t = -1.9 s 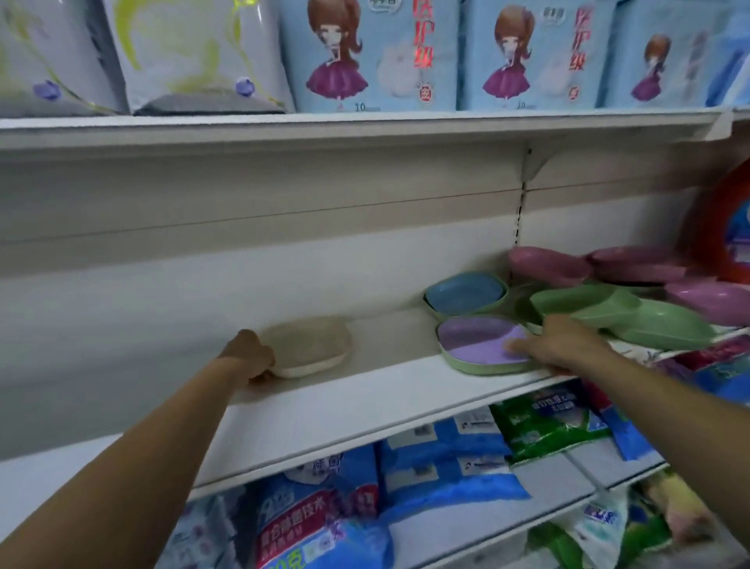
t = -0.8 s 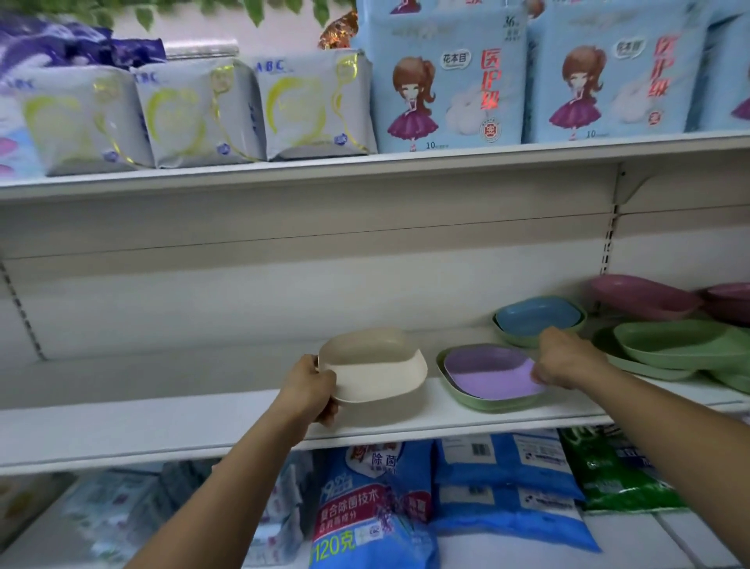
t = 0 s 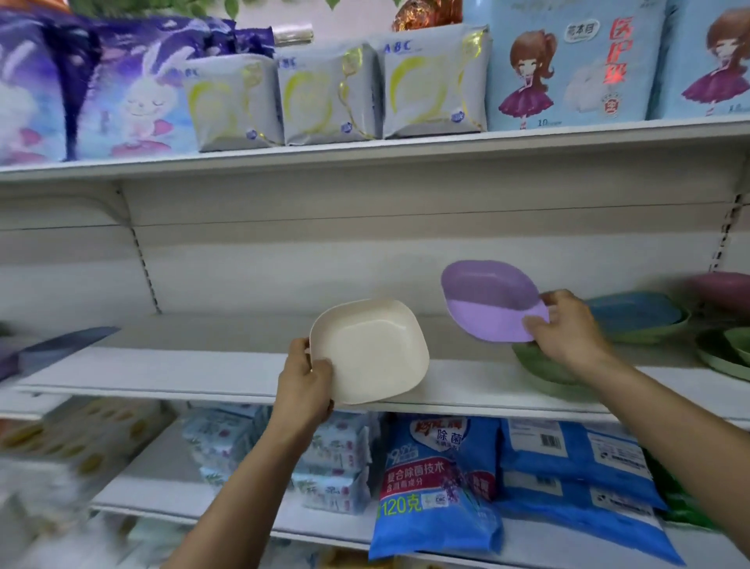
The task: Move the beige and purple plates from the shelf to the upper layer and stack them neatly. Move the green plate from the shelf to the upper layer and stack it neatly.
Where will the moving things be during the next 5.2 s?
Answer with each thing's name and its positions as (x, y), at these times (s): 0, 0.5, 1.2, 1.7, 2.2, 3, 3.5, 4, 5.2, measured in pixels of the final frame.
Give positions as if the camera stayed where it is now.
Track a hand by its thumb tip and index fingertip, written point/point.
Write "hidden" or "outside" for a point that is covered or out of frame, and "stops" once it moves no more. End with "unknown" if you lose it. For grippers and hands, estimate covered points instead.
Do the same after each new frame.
beige plate: (369, 350) (80, 409) outside outside outside outside outside stops
purple plate: (493, 302) (203, 350) outside outside outside outside stops
left hand: (319, 364)/(328, 348) outside outside outside outside outside outside outside (460, 380)/(464, 349)
right hand: (532, 315)/(532, 302) (237, 351)/(233, 353) outside outside outside/(5, 352) outside outside outside (587, 471)/(646, 442)

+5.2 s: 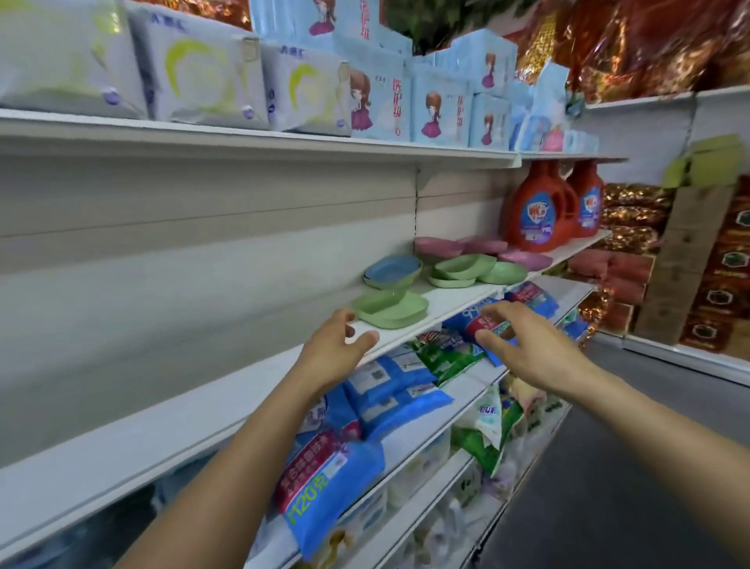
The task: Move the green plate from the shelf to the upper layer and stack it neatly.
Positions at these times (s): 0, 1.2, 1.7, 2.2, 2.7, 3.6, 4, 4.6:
green square plate: (390, 309) (400, 302) (399, 317) outside hidden hidden hidden hidden
green square plate: (465, 266) (460, 272) (435, 278) (268, 384) outside hidden hidden hidden
left hand: (376, 327)/(356, 310) (377, 314)/(374, 303) (379, 334)/(365, 317) outside unknown
right hand: (476, 330)/(482, 308) (498, 270)/(489, 272) (478, 283)/(470, 281) (338, 376)/(331, 385) outside unknown

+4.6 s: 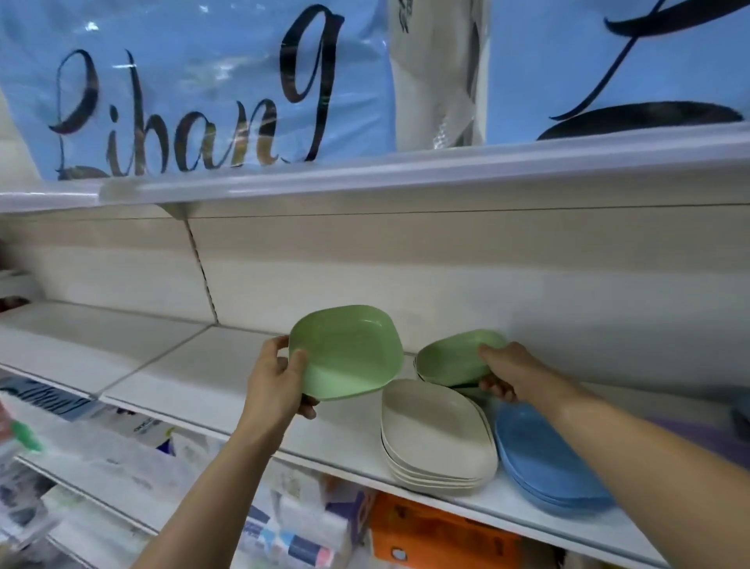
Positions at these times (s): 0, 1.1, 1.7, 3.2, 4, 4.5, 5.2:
green square plate: (346, 351) (426, 312) (411, 307) (329, 397) (329, 405) (329, 418) (329, 418)
green square plate: (459, 358) (468, 342) (442, 345) (334, 448) (334, 448) (334, 448) hidden
left hand: (297, 346)/(296, 337) (387, 307)/(384, 308) (365, 303)/(365, 302) (290, 377)/(284, 366) (358, 449)/(348, 436) (614, 479)/(559, 366) unknown
right hand: (481, 349)/(484, 369) (496, 363)/(490, 356) (470, 355)/(467, 349) (411, 370)/(410, 346) (439, 397)/(426, 363) (711, 493)/(717, 400) unknown

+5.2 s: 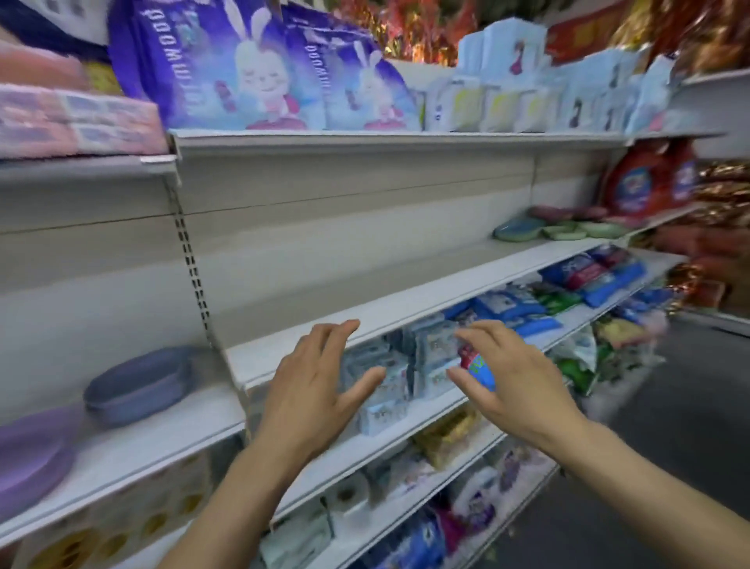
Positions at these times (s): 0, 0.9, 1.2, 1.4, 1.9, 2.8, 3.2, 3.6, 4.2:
small green plate: (564, 232) (564, 232) (564, 232) (564, 232) (563, 233) (504, 297) (439, 381) (263, 484) outside
green square plate: (601, 229) (601, 229) (601, 229) (601, 229) (606, 229) (533, 285) (452, 332) (327, 363) (25, 430)
left hand: (381, 368)/(358, 319) (588, 233)/(578, 231) (583, 226)/(570, 232) (577, 222)/(567, 230) (555, 236)/(558, 241) (504, 321)/(517, 329) (439, 449)/(455, 434) (227, 567)/(258, 563) outside
right hand: (451, 369)/(459, 340) (630, 243)/(628, 244) (645, 228)/(644, 231) (637, 222)/(637, 227) (627, 237)/(621, 242) (564, 284)/(559, 288) (487, 317)/(481, 325) (365, 335)/(362, 345) (95, 388)/(97, 406)

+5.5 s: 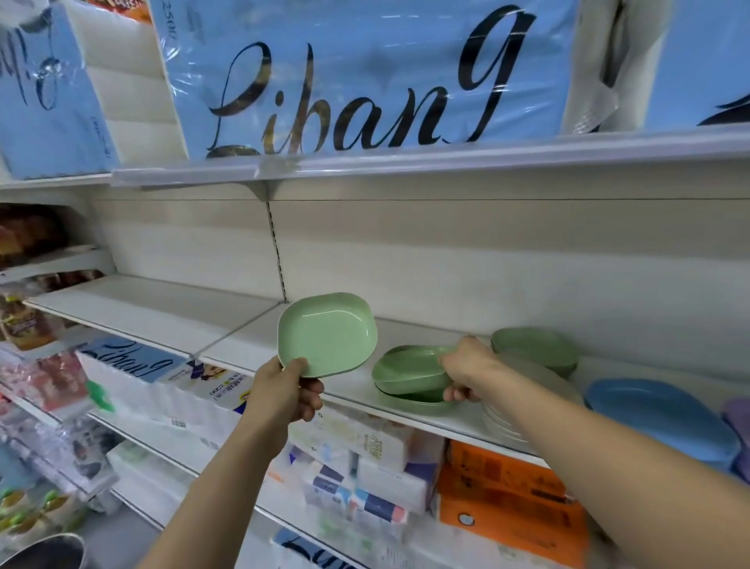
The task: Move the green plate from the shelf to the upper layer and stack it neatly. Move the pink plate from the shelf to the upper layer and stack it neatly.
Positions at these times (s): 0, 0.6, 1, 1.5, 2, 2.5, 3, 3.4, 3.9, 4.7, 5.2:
small green plate: (327, 334) (427, 310) (509, 312) (538, 345) stops
left hand: (302, 367)/(312, 369) (408, 322)/(414, 336) (499, 310)/(506, 328) (534, 318)/(513, 328) (725, 372)/(663, 305) outside unknown
right hand: (451, 360)/(454, 364) (536, 339)/(532, 306) (654, 317)/(646, 284) (695, 310)/(681, 278) outside outside unknown

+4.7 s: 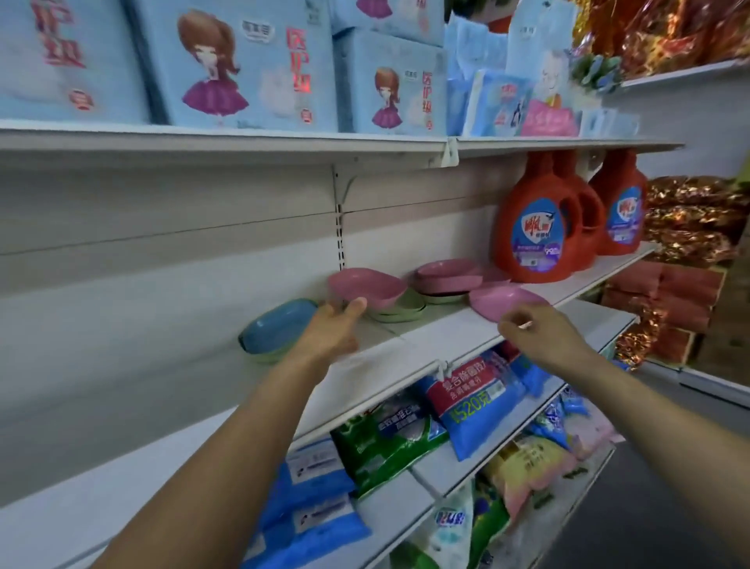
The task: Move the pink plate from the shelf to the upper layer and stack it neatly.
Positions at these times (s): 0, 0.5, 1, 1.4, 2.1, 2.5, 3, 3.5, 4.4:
pink plate: (367, 287) (367, 288) (368, 288) (330, 311) outside hidden hidden hidden hidden
pink plate: (506, 302) (504, 307) (500, 309) (440, 304) (82, 420) outside hidden hidden hidden
left hand: (363, 298)/(346, 305) (351, 288)/(334, 296) (336, 294)/(339, 291) (292, 316)/(289, 309) outside unknown
right hand: (502, 328)/(503, 336) (533, 301)/(546, 309) (543, 311)/(537, 316) (486, 314)/(467, 312) (130, 436)/(92, 433) outside unknown

